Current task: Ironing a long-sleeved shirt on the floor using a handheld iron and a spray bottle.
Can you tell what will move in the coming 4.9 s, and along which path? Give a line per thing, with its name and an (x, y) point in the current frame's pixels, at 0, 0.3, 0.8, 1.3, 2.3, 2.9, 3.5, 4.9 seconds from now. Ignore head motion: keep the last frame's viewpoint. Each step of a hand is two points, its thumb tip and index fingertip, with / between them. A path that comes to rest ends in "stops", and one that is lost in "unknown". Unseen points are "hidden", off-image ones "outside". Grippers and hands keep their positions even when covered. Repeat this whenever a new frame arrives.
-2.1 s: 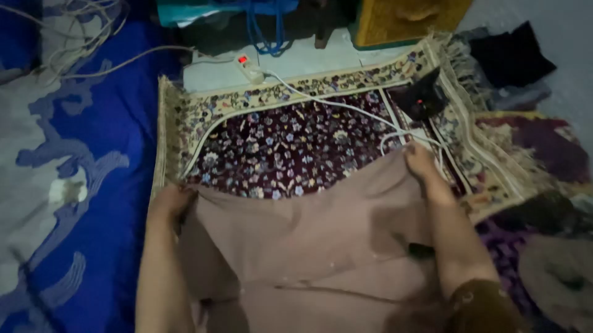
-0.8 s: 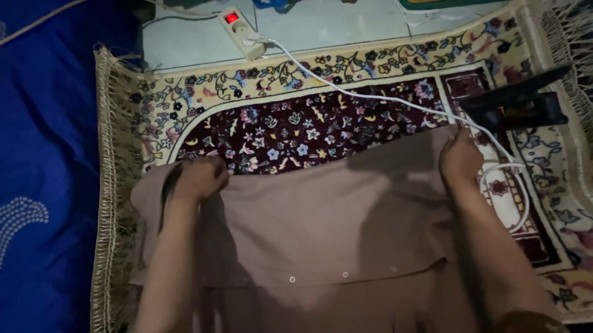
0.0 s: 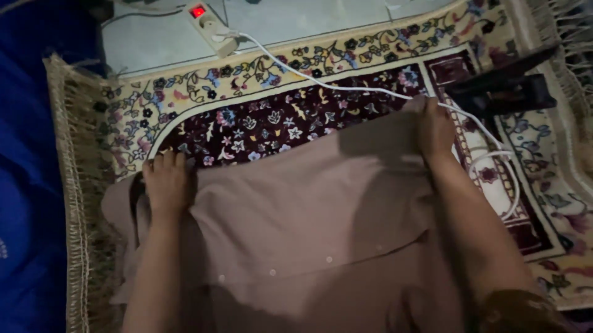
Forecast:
brown long-sleeved button shirt: (296, 245) (307, 244) (307, 249) (309, 247) (303, 255) (294, 242) (298, 258) (300, 247)
left hand: (182, 166)/(178, 158) (276, 214)/(269, 187) (278, 216)/(269, 188) (275, 221)/(265, 192) (220, 188)/(218, 178) (139, 168)/(138, 175) (103, 207)/(94, 209) (130, 274)/(135, 261)
right hand: (428, 107)/(431, 109) (448, 156)/(466, 146) (450, 207)/(457, 209) (464, 223)/(470, 219) (413, 123)/(417, 120) (408, 94)/(410, 101) (341, 186)/(339, 159) (439, 193)/(454, 185)

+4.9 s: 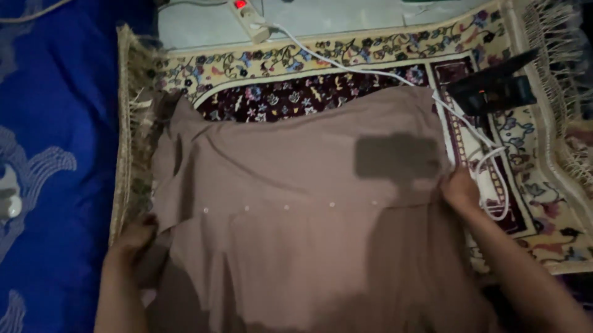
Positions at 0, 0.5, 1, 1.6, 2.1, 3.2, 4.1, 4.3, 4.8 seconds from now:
brown long-sleeved button shirt: (310, 213) (320, 218) (323, 220) (323, 222) (325, 218) (318, 210) (308, 209) stops
left hand: (157, 221)/(161, 212) (161, 230)/(158, 229) (169, 202)/(164, 203) (235, 235)/(240, 217) (232, 224)/(231, 214) (241, 132)/(230, 123) (215, 170)/(203, 153) (262, 170)/(249, 151) (313, 156)/(303, 132)
right hand: (443, 175)/(457, 169) (467, 170)/(473, 165) (444, 219)/(439, 196) (463, 195)/(456, 186) (479, 204)/(470, 195) (426, 83)/(429, 74) (392, 135)/(400, 125) (416, 161)/(416, 143) (458, 173)/(467, 148)

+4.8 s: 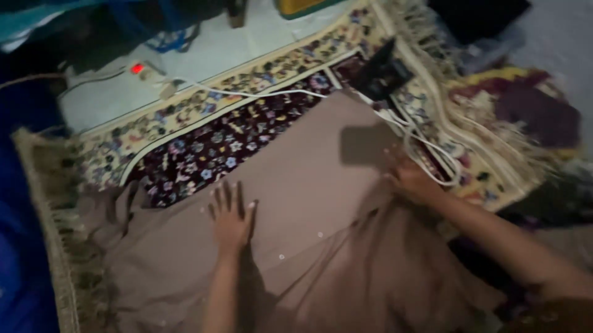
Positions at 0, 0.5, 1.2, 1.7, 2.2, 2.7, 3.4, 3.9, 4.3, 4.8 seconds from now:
clear spray bottle with white and yellow trigger: hidden hidden (475, 329) (515, 314) (333, 258) (265, 263) (288, 238) (347, 214) (372, 216) (429, 207)
left hand: (253, 204)/(235, 183) (384, 244)/(385, 202) (465, 318)/(478, 310) (503, 309)/(534, 304) (306, 265)/(301, 232) (122, 308)/(117, 304) (123, 267)/(99, 255) (186, 227)/(166, 209) (241, 211)/(224, 187) (287, 201)/(274, 173)
right hand: (388, 177)/(388, 153) (516, 271)/(536, 239) outside/(482, 317) (505, 305)/(519, 279) (313, 257)/(305, 231) (228, 266)/(230, 258) (253, 239)/(254, 228) (317, 208)/(313, 202) (343, 206)/(339, 195) (392, 186)/(384, 178)

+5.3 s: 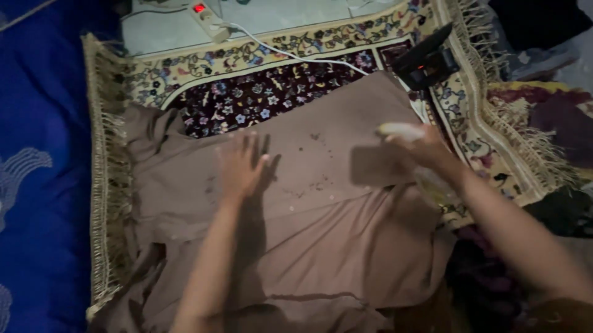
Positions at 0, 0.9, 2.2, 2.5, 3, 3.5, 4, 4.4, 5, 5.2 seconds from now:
black clothes iron with white cord: (423, 63) (423, 63) (423, 63) (423, 63) (423, 63) (423, 63) (423, 63) (423, 68) (411, 61) (365, 70)
clear spray bottle with white and yellow trigger: (422, 165) (381, 176) (342, 25) (331, 19) (330, 22) (319, 32) stops
left hand: (268, 158)/(254, 133) (219, 172)/(200, 149) (248, 95)/(235, 72) (248, 92)/(234, 69) (248, 89)/(234, 65) (255, 89)/(241, 63) (357, 83)/(350, 53) (404, 88)/(403, 56) (297, 110)/(287, 79) (246, 135)/(231, 109)
right hand: (390, 141)/(389, 130) (352, 163)/(351, 154) (333, 8)/outside (319, 5)/outside (322, 28)/(338, 11) (343, 54)/(362, 24) (430, 94)/(445, 92) (418, 86)/(427, 82) (413, 64)/(431, 51) (369, 74)/(382, 56)

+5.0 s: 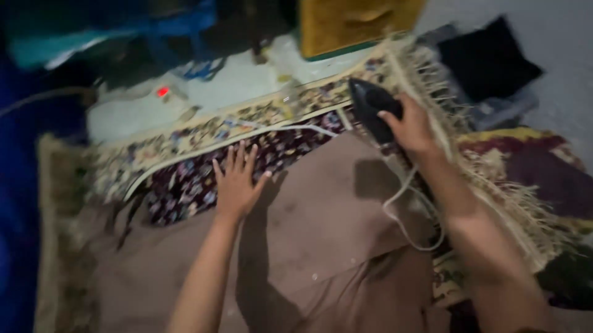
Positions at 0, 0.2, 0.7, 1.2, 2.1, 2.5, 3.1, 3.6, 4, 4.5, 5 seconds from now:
black clothes iron with white cord: (378, 111) (327, 132) (218, 248) (264, 218) (215, 249) (210, 263) (185, 304) (157, 306) (156, 316) (143, 325) (150, 326)
left hand: (269, 175)/(254, 145) (217, 208)/(198, 182) (179, 273)/(161, 255) (176, 280)/(157, 260) (149, 293)/(130, 274) (144, 301)/(125, 283) (138, 304)/(118, 288) (132, 306)/(113, 289) (124, 316)/(100, 306) (105, 331)/(103, 331) (86, 321)/(77, 326)
right hand: (381, 112)/(397, 97) (337, 132)/(347, 112) (208, 256)/(221, 228) (258, 213)/(272, 193) (210, 246)/(228, 222) (206, 259)/(221, 233) (186, 292)/(208, 270) (150, 295)/(172, 275) (154, 305)/(174, 283) (137, 317)/(158, 293) (151, 319)/(168, 294)

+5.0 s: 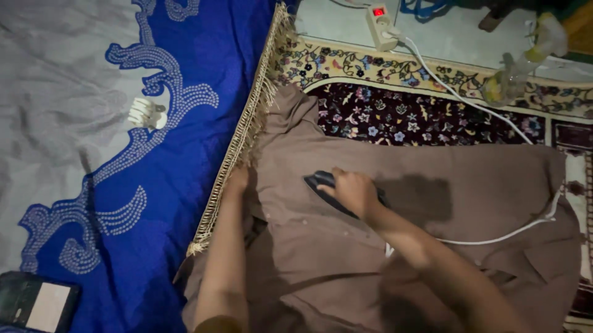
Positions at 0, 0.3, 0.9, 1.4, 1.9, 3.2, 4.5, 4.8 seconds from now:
black clothes iron with white cord: (342, 194) (342, 194) (312, 164) (331, 184) (303, 173) (335, 202) (314, 200) (342, 200)
left hand: (246, 156)/(235, 155) (252, 146)/(246, 141) (266, 166)/(262, 150) (250, 170)/(244, 165) (239, 177)/(234, 167) (278, 240)/(270, 239) (253, 175)/(259, 161) (269, 171)/(268, 153)
right hand: (320, 188)/(339, 179) (318, 184)/(340, 178) (292, 158)/(312, 152) (307, 176)/(328, 169) (278, 165)/(297, 156) (310, 200)/(328, 187) (289, 206)/(305, 189) (319, 207)/(335, 190)

